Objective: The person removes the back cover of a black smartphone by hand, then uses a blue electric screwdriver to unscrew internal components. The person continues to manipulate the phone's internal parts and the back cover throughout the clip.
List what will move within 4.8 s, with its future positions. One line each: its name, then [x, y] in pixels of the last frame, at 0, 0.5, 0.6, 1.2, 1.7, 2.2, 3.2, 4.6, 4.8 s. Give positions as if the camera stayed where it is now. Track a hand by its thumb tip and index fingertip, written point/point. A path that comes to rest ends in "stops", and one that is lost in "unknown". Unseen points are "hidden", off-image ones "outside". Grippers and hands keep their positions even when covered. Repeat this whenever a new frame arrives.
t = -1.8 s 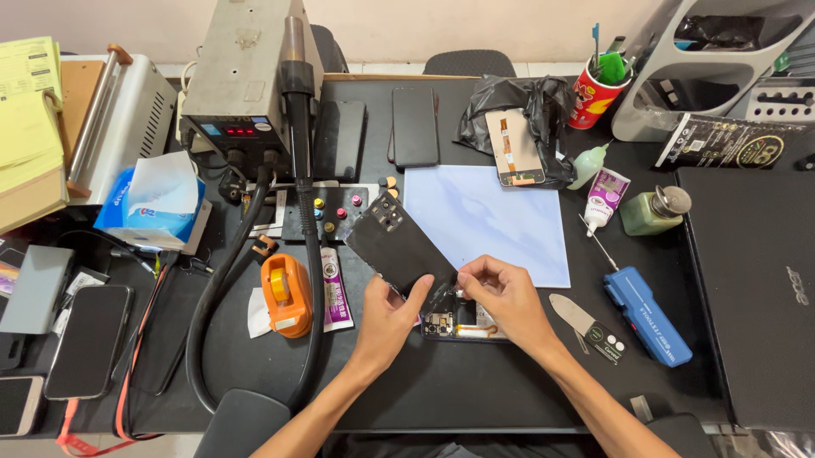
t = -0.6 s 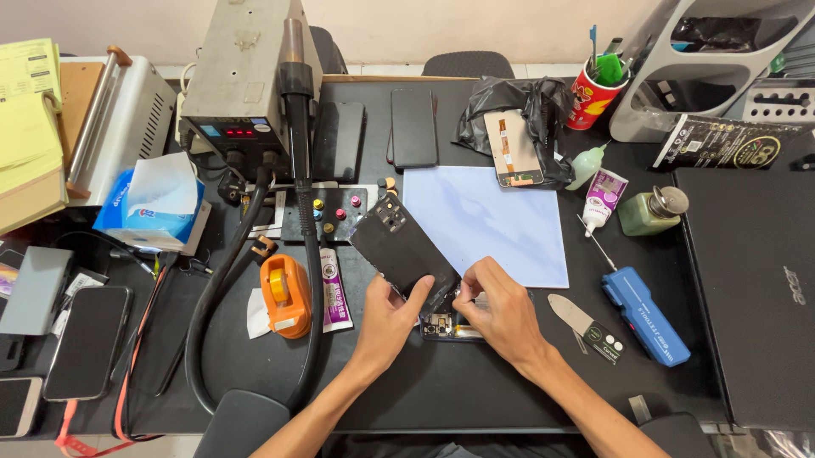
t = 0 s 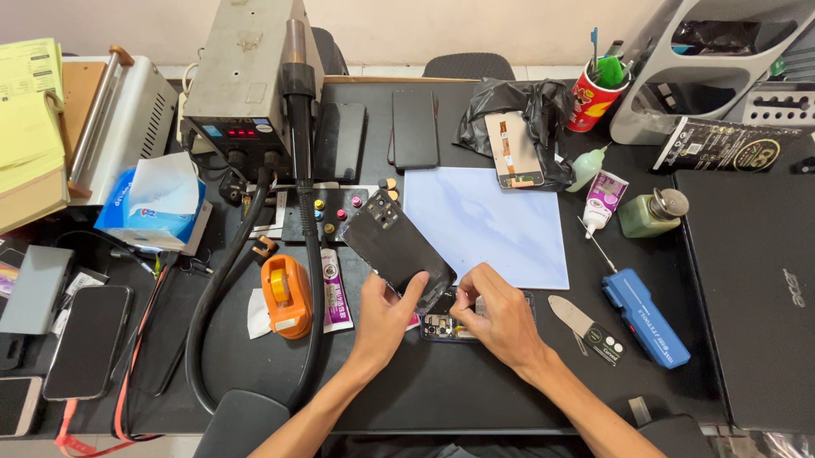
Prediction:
black phone back cover: [399, 248] [393, 246] [390, 245] [387, 245] [398, 246] [405, 252] [406, 262] [410, 272] [411, 271]
left hand: [424, 278]/[418, 271] [419, 274]/[413, 268] [418, 272]/[412, 268] [416, 269]/[411, 262] [423, 275]/[420, 266] [432, 283]/[429, 285] [433, 286]/[432, 289] [443, 294]/[447, 284] [442, 293]/[445, 284]
right hand: [459, 298]/[466, 290] [453, 305]/[459, 299] [454, 310]/[458, 302] [473, 273]/[470, 265] [455, 287]/[456, 280] [457, 282]/[455, 289] [458, 287]/[462, 296] [475, 273]/[476, 275] [475, 273]/[474, 272]

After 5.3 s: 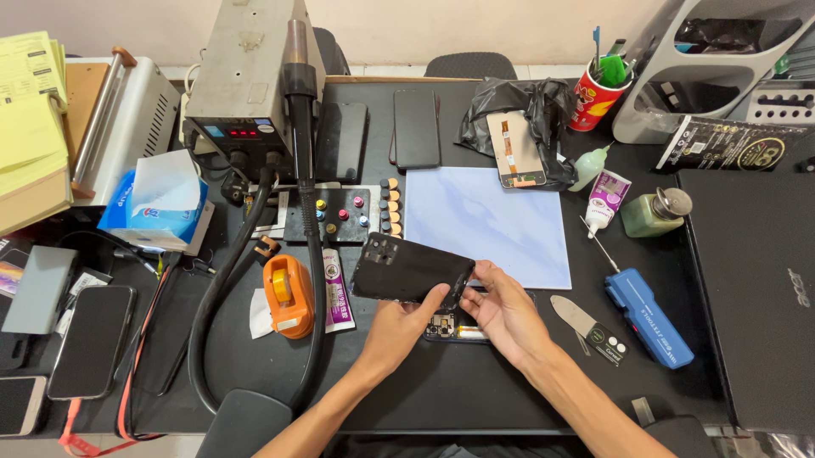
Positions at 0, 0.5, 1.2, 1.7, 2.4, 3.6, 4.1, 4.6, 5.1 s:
black phone back cover: [413, 271] [418, 281] [417, 278] [417, 280] [415, 276] [409, 274] [397, 262] [405, 268] [408, 270]
left hand: [443, 290]/[445, 280] [448, 297]/[448, 286] [445, 295]/[446, 288] [444, 298]/[446, 293] [442, 294]/[444, 289] [436, 292]/[437, 287] [430, 281]/[432, 270] [438, 288]/[440, 292] [442, 289]/[445, 287]
right hand: [486, 270]/[477, 271] [480, 273]/[479, 271] [481, 274]/[480, 269] [487, 273]/[479, 274] [474, 272]/[470, 279] [474, 274]/[476, 282] [469, 271]/[469, 280] [471, 270]/[468, 280] [475, 274]/[474, 276]

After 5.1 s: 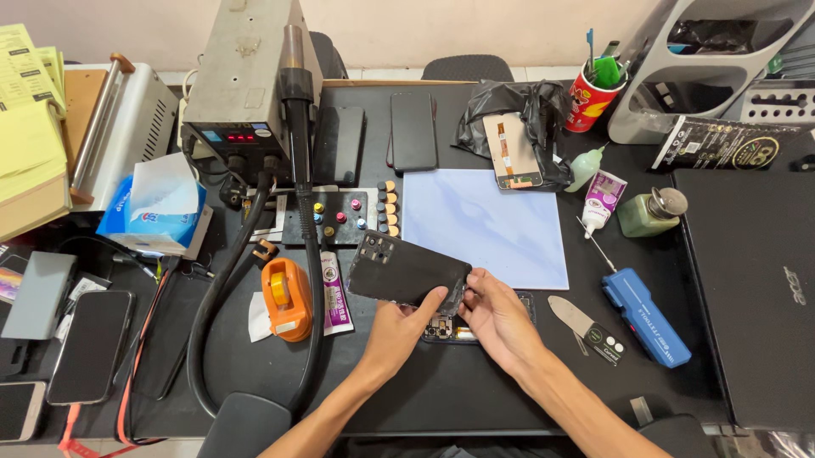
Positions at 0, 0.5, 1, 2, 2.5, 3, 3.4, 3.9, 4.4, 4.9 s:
black phone back cover: [407, 272] [400, 262] [424, 249] [432, 248] [430, 246] [430, 246] [430, 247] [423, 242] [482, 258] [460, 353]
left hand: [441, 291]/[445, 289] [430, 285]/[437, 279] [426, 275]/[434, 283] [430, 280]/[440, 283] [429, 278]/[438, 281] [430, 277]/[439, 282] [429, 279]/[439, 283] [425, 276]/[437, 278] [427, 291]/[443, 272] [458, 317]/[451, 321]
right hand: [474, 276]/[473, 278] [471, 280]/[458, 276] [459, 301]/[453, 309] [456, 310]/[456, 318] [454, 310]/[452, 317] [461, 305]/[465, 312] [458, 309]/[460, 313] [464, 281]/[458, 296] [540, 231]/[539, 223] [471, 288]/[467, 294]

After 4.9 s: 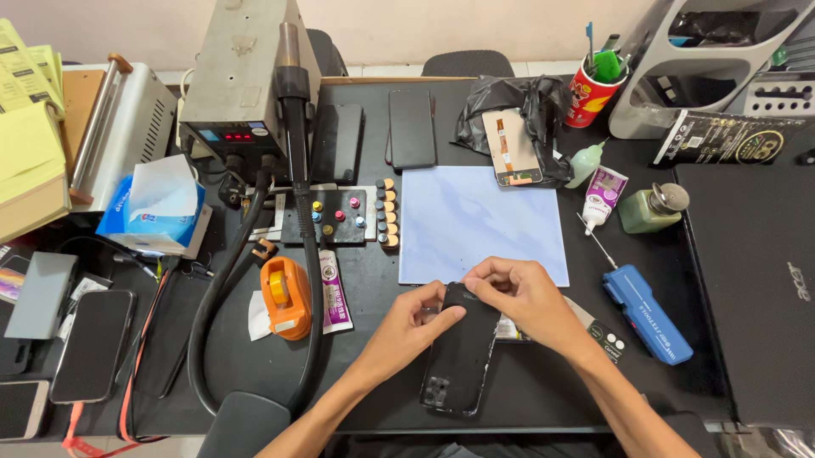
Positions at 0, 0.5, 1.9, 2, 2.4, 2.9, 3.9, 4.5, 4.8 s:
black phone back cover: [460, 350] [451, 355] [435, 367] [435, 367] [441, 363] stops
left hand: [457, 314]/[450, 318] [459, 319]/[456, 315] [459, 331]/[455, 326] [457, 333]/[455, 330] [462, 320]/[453, 328] [461, 313]/[459, 318] [457, 317]/[457, 318] [457, 317]/[461, 319] [454, 310]/[463, 308]
right hand: [470, 284]/[466, 290] [469, 297]/[469, 298] [475, 318]/[480, 310] [477, 323]/[486, 312] [472, 313]/[486, 303] [470, 305]/[479, 292] [465, 303]/[472, 296] [468, 303]/[477, 296] [467, 302]/[469, 290]

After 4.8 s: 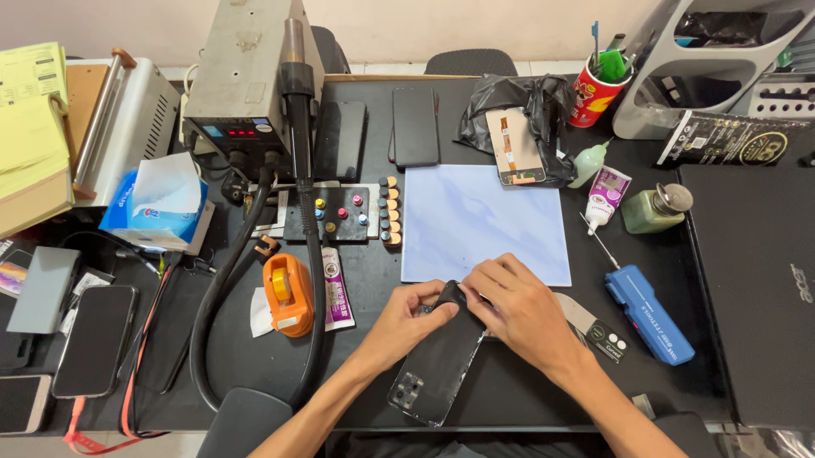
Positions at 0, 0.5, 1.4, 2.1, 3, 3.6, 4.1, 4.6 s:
left hand: [455, 308]/[464, 306] [456, 309]/[468, 303] [456, 308]/[468, 306] [445, 294]/[454, 292] [452, 302]/[459, 298] [455, 304]/[459, 309] [449, 297]/[456, 302] [454, 301]/[445, 313]
right hand: [468, 300]/[471, 288] [469, 297]/[476, 283] [475, 285]/[477, 286] [480, 278]/[481, 280] [471, 294]/[469, 280] [471, 303]/[479, 288] [473, 289]/[480, 278] [474, 289]/[479, 286]

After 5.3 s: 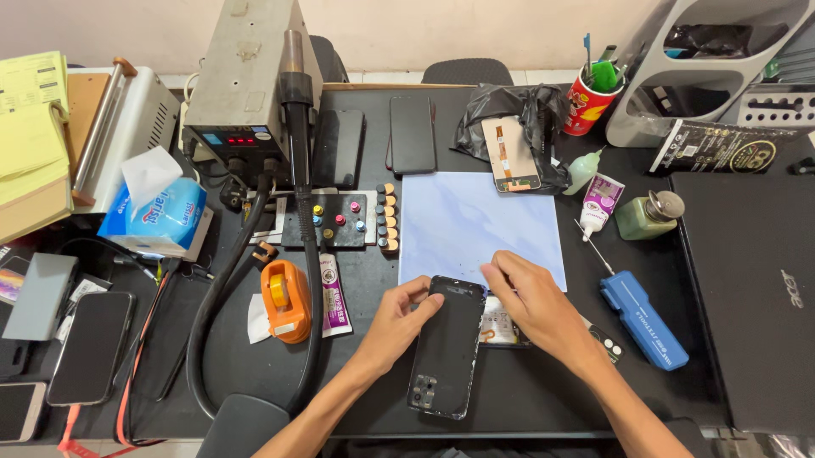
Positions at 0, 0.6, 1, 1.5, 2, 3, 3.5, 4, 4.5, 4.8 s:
black phone back cover: [447, 347] [441, 356] [429, 363] [428, 360] [427, 359] [435, 351] [451, 356] [485, 323] [432, 270] [434, 283]
left hand: [443, 298]/[441, 307] [453, 307]/[447, 318] [448, 311]/[440, 324] [441, 300]/[449, 311] [444, 306]/[444, 319] [446, 291]/[454, 297] [461, 312]/[466, 298] [478, 347]/[485, 343] [443, 298]/[448, 299] [443, 299]/[456, 309]
right hand: [485, 270]/[504, 282] [466, 304]/[470, 301] [469, 313]/[474, 303] [489, 285]/[500, 283] [465, 299]/[464, 293] [616, 295]/[641, 271] [506, 341]/[496, 332] [527, 306]/[519, 305] [494, 317]/[483, 320] [499, 313]/[495, 318]

